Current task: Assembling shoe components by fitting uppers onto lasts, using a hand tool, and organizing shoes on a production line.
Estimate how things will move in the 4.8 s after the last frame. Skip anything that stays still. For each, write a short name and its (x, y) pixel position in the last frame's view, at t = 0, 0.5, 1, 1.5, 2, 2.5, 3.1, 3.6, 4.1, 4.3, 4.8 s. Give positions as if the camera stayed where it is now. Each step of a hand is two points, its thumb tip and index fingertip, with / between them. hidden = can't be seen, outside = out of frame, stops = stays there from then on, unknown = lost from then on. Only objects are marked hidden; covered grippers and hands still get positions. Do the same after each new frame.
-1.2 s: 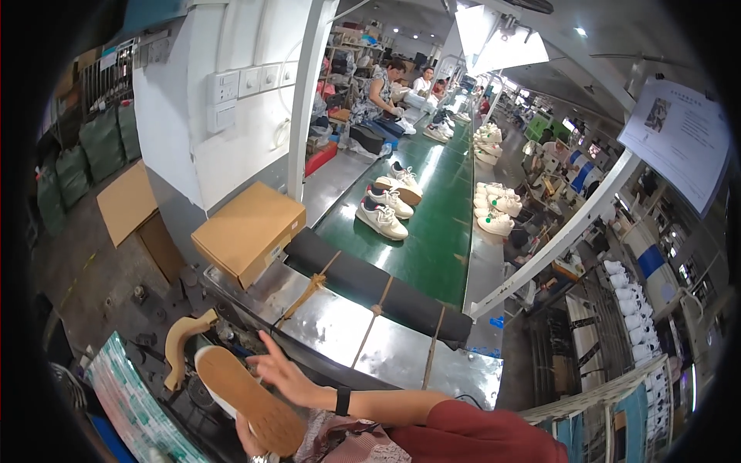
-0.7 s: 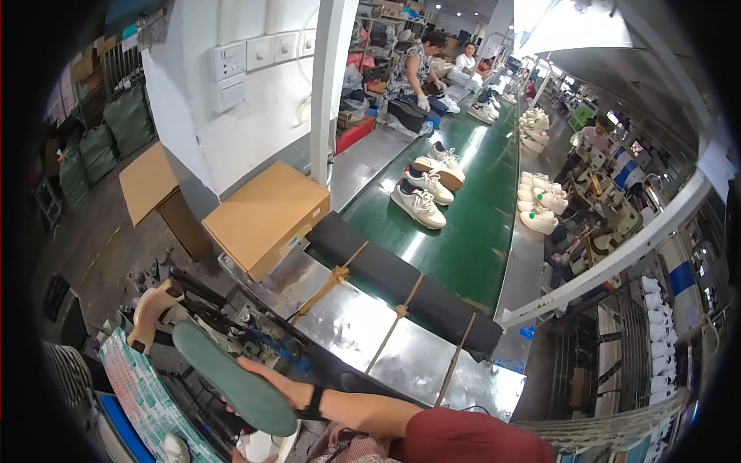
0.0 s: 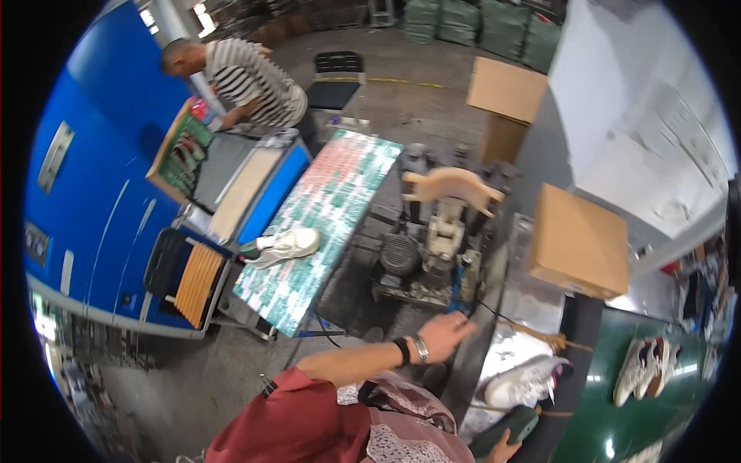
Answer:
green shoe last: (507, 429) (508, 438) (498, 447) stops
white sneaker with brown sole: (284, 245) (299, 241) (418, 360) (433, 303) (418, 296) (438, 282) (447, 296) (451, 294) (386, 325) (374, 312) (517, 394)
green shoe last: (251, 249) (314, 272) (414, 302) hidden hidden hidden hidden hidden (426, 254) (421, 277) (566, 461)
left hand: (451, 343)/(473, 324) (290, 258)/(283, 242) (401, 344)/(434, 346) (383, 243)/(415, 251) (422, 292)/(440, 308) (473, 283)/(491, 284) (438, 302)/(465, 310) (397, 306)/(424, 319) (353, 313)/(376, 323) (360, 314)/(376, 322) (521, 379)/(535, 353)
right hand: (510, 430)/(519, 441) (482, 439)/(508, 434) (465, 353)/(434, 337) (465, 289)/(510, 256) (450, 282)/(503, 254) (414, 257)/(469, 225) (417, 277)/(474, 249) (418, 296)/(480, 276) (438, 263)/(430, 253) (426, 303)/(448, 268) (526, 447)/(553, 460)

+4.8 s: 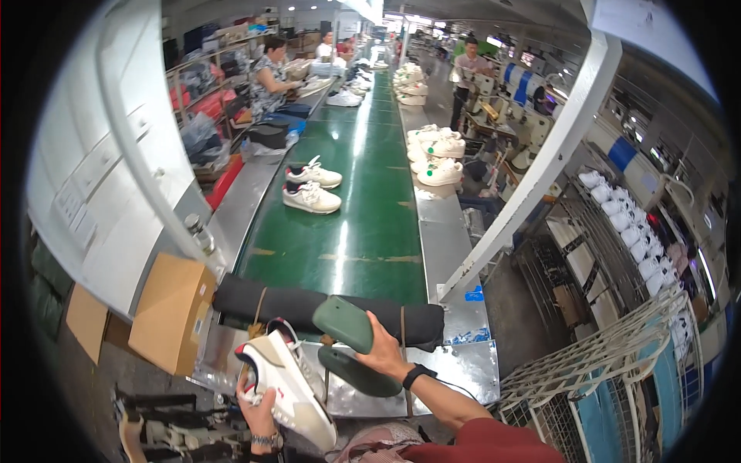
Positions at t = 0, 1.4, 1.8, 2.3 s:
green shoe last: (359, 374) (359, 374) (379, 392) (447, 450)
white sneaker with brown sole: (287, 391) (291, 260) stops
green shoe last: (345, 324) (370, 374) (362, 374) (415, 438)
left hand: (271, 392)/(249, 378) (303, 286)/(295, 272) (354, 381)/(348, 371) outside/(409, 434)
right hand: (357, 352)/(372, 312) (354, 409)/(342, 389) (369, 409)/(381, 416) outside/(420, 457)

